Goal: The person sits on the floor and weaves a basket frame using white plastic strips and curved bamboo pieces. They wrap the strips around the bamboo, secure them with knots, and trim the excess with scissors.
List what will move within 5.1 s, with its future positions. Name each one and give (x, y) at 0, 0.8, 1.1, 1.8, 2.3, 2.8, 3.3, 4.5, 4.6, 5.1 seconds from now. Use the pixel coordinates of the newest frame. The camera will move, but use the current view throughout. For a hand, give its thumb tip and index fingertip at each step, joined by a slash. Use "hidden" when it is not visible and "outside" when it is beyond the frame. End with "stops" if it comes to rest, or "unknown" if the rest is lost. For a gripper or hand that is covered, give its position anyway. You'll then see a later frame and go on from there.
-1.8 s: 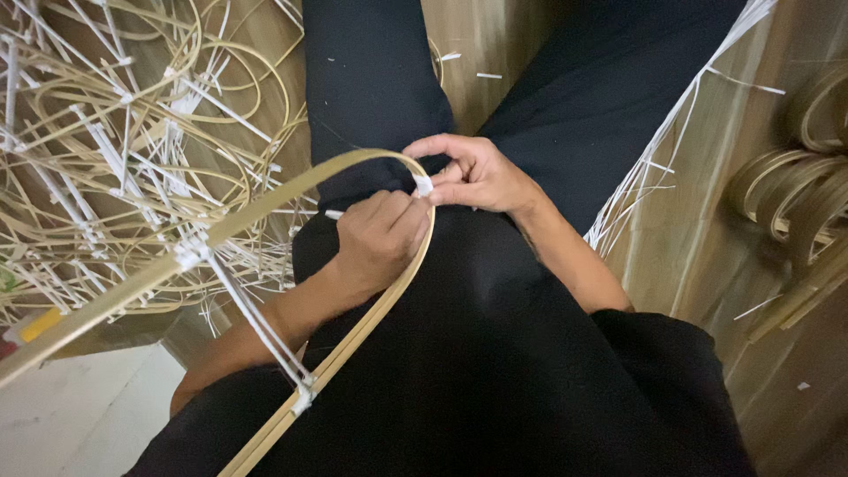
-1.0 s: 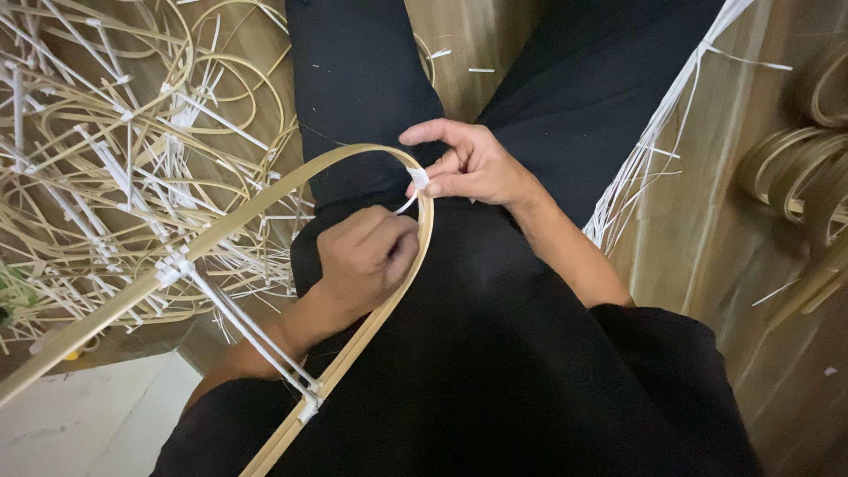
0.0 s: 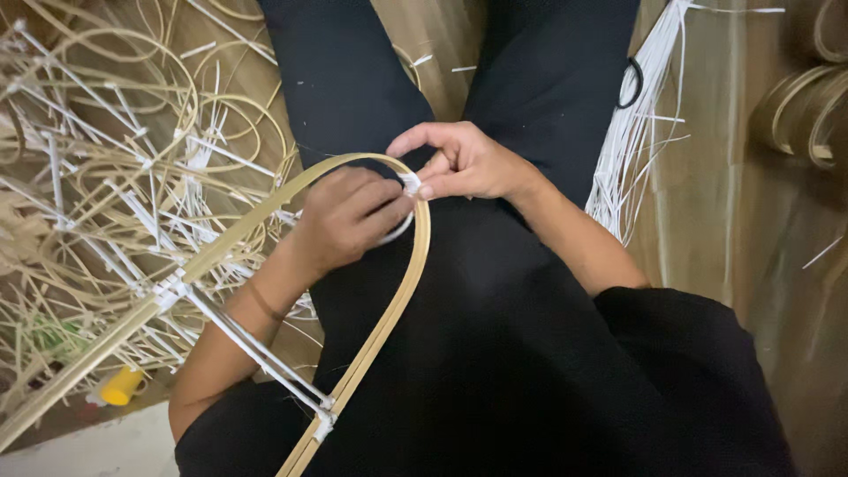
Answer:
U-shaped bamboo frame with white crossbars: (261, 347) (260, 290) (270, 286) (356, 311) (355, 281) (346, 271) (339, 278) (361, 190) (334, 160) (247, 133)
white plastic binding strip: (395, 233) (394, 229) (424, 193) (747, 204) (693, 124) (668, 92) (649, 114) (485, 87) (485, 87) (244, 330)
black scissors: (629, 82) (629, 82) (629, 82) (648, 73) (625, 60) (707, 70) (574, 211) (636, 93) hidden hidden
left hand: (402, 216)/(411, 198) (391, 189)/(389, 186) (415, 216)/(419, 215) (570, 186)/(581, 179) (561, 146)/(561, 144) (552, 132)/(555, 133) (540, 138)/(547, 140) (443, 109)/(412, 53) (449, 106)/(353, 34) (122, 195)/(129, 113)
right hand: (421, 189)/(394, 154) (411, 182)/(392, 153) (407, 183)/(388, 164) (653, 59)/(664, 44) (608, 86)/(645, 71) (653, 105)/(671, 110) (544, 232)/(552, 214) (611, 90)/(608, 100) (581, 99)/(583, 94) (580, 96)/(588, 98)

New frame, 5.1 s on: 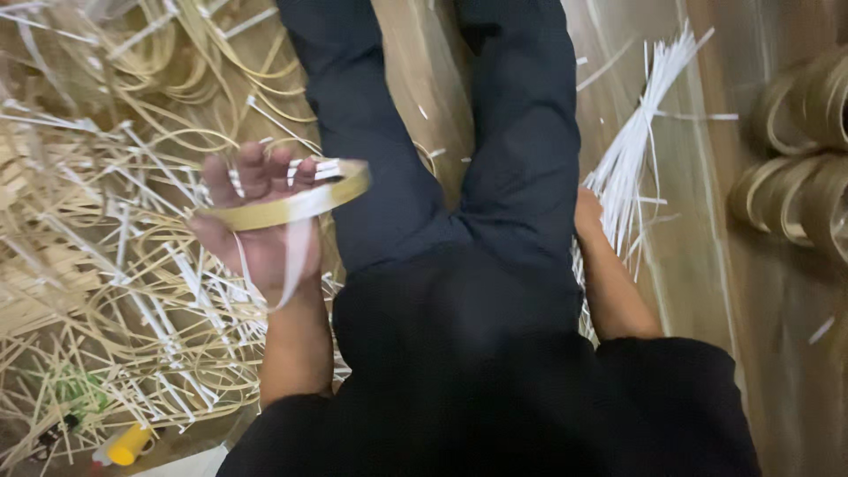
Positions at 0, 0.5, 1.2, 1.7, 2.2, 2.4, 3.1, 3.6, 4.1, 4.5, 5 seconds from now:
U-shaped bamboo frame with white crossbars: (292, 192) (252, 199) (325, 194) (349, 182) (357, 174) (359, 177) (366, 175) (361, 176) (363, 168) (301, 216) (278, 266)
white plastic binding strip: (285, 294) (237, 319) (301, 227) (306, 200) (363, 157) (368, 157) (409, 169) (406, 167) (415, 153) (361, 170) (408, 198)
left hand: (199, 231)/(219, 175) (143, 189)/(270, 142) (348, 251)/(371, 231) (447, 273)/(452, 265) (464, 249)/(476, 255) (474, 251)/(478, 259) (495, 221)/(496, 228) (500, 214)/(501, 220) (442, 282)/(438, 262) (404, 244)/(405, 248) (337, 191)/(339, 184)
right hand: (560, 180)/(569, 182) (396, 218)/(379, 148) (347, 252)/(323, 204) (398, 228)/(352, 184) (419, 213)/(380, 163) (427, 212)/(386, 164) (512, 234)/(519, 195) (499, 227)/(492, 195) (518, 209)/(507, 183) (508, 222)/(485, 198) (507, 232)/(476, 212)

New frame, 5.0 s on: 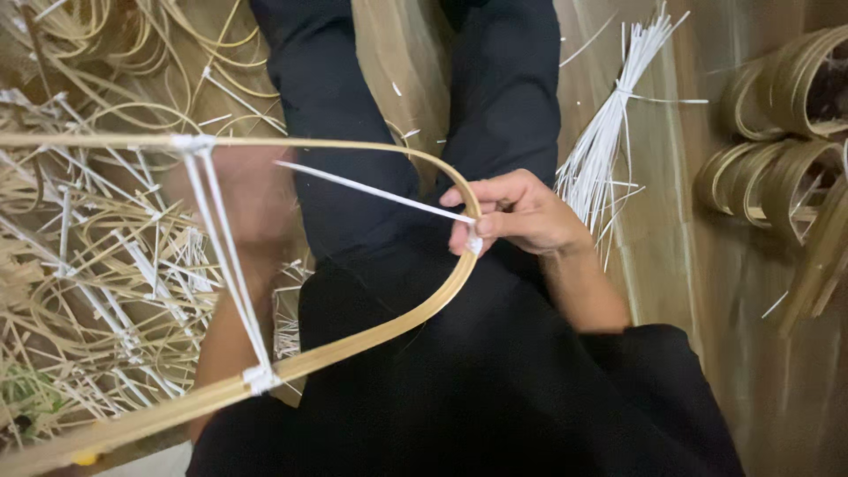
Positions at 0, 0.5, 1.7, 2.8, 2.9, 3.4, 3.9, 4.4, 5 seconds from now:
U-shaped bamboo frame with white crossbars: (228, 265) (264, 276) (287, 341) (247, 373) (238, 330) (224, 177) (232, 178) (234, 193) (233, 190)
white plastic binding strip: (378, 193) (399, 269) (414, 252) (395, 276) (400, 246) (417, 178) (412, 188) (430, 194) (430, 195)
left hand: (294, 178)/(296, 169) (447, 217)/(446, 204) (465, 236)/(466, 226) (443, 259)/(452, 238) (395, 220)/(396, 197) (431, 223)/(439, 197) (447, 234)/(459, 208) (450, 222)/(464, 197) (456, 225)/(460, 209)
right hand: (480, 222)/(448, 201) (478, 220)/(447, 202) (478, 238)/(450, 216) (470, 261)/(444, 223) (479, 247)/(453, 209) (484, 199)/(473, 155) (482, 214)/(475, 166) (486, 214)/(479, 168) (481, 220)/(472, 178)

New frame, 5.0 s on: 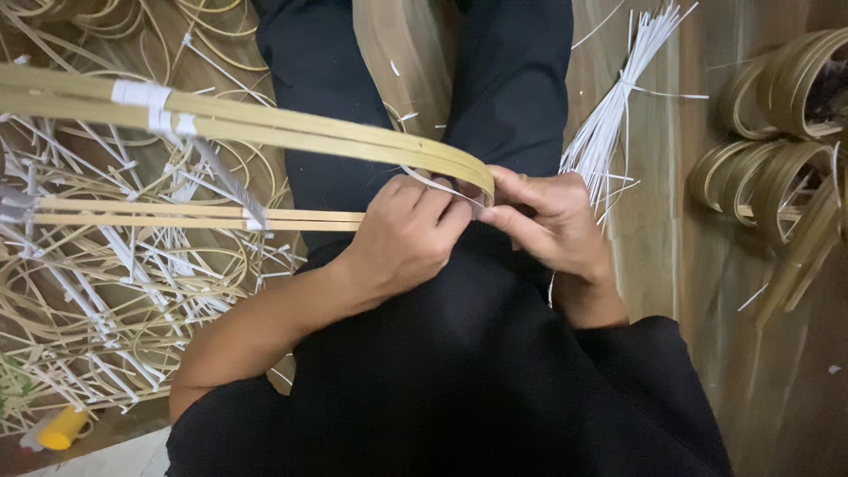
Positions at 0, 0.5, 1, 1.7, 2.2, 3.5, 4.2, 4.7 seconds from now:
U-shaped bamboo frame with white crossbars: (223, 172) (280, 78) (263, 101) (318, 114) (364, 121) (365, 116) (361, 118) (348, 113)
white plastic binding strip: (435, 184) (457, 218) (481, 194) (451, 200) (499, 197) (462, 241) (467, 242) (453, 235)
black scissors: hidden hidden hidden hidden (532, 148) (539, 290) (523, 256) (535, 245)
left hand: (460, 216)/(465, 200) (420, 302)/(427, 263) (455, 222)/(467, 195) (450, 216)/(447, 204) (490, 212)/(488, 207) (480, 203)/(497, 205) (491, 218)/(493, 211) (484, 216)/(486, 210)
right hand: (486, 212)/(479, 168) (518, 177)/(519, 134) (486, 189)/(488, 146) (457, 176)/(445, 149) (531, 163)/(537, 163) (526, 310)/(520, 307) (521, 259)/(517, 277) (541, 241)/(531, 272)

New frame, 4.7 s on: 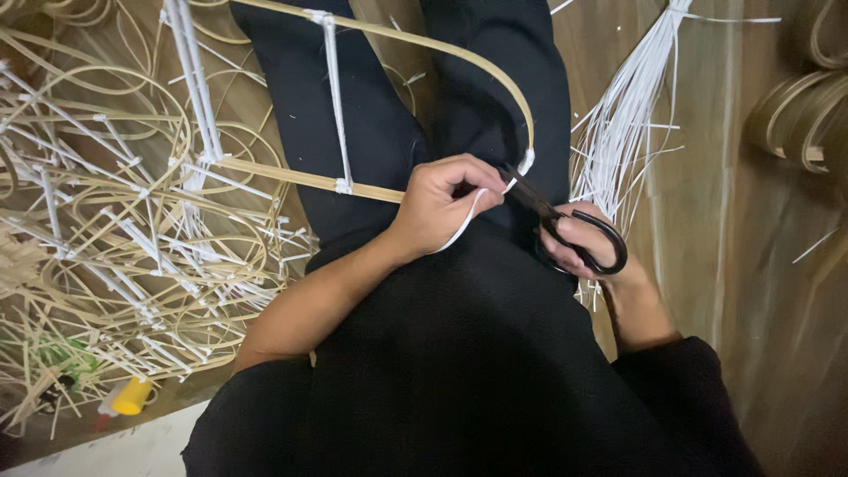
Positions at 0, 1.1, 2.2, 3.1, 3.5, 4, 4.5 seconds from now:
U-shaped bamboo frame with white crossbars: (337, 106) (327, 114) (327, 114) (217, 0) (421, 45) (454, 31) (377, 28)
white plastic binding strip: (466, 220) (366, 123) (477, 143) (489, 111) (439, 144) (456, 130) (473, 120)
left hand: (498, 197)/(499, 191) (462, 135)/(462, 130) (468, 132)/(465, 134) (304, 74)/(324, 74) (349, 167)/(381, 150) (419, 181)/(439, 173) (427, 162)/(440, 166)
right hand: (565, 218)/(558, 252) (552, 141)/(607, 31) (468, 163)/(464, 126) (507, 122)/(478, 131) (467, 164)/(443, 176) (495, 138)/(485, 163) (494, 120)/(499, 151)

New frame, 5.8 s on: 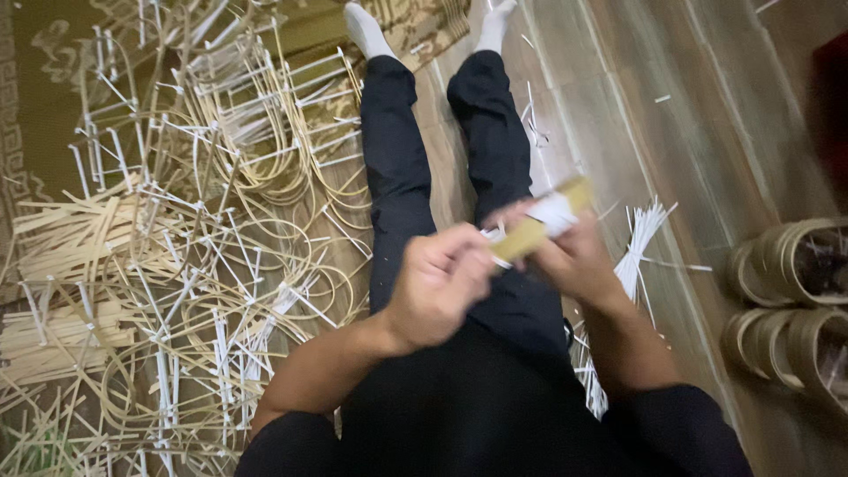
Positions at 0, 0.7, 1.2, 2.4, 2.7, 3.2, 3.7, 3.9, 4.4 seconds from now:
U-shaped bamboo frame with white crossbars: (523, 232) (539, 228) (452, 202) (490, 203) (488, 206) (479, 202) (443, 203) (460, 202) (487, 223)
white plastic binding strip: (498, 257) (494, 214) (368, 151) (453, 205) (482, 250) (453, 240) (480, 261) (524, 332) (448, 212)
left hand: (486, 253)/(493, 272) (500, 238)/(518, 263) (487, 234)/(504, 233) (462, 212)/(466, 229) (460, 215)/(460, 233) (457, 214)/(455, 229) (418, 199)/(415, 219) (445, 210)/(442, 226) (453, 238)/(463, 248)
right hand: (503, 217)/(490, 219) (477, 190)/(467, 193) (536, 246)/(529, 201) (484, 257)/(494, 252) (492, 280)/(497, 279) (479, 234)/(487, 232) (532, 335)/(526, 302) (458, 241)/(460, 212) (437, 187)/(428, 189)

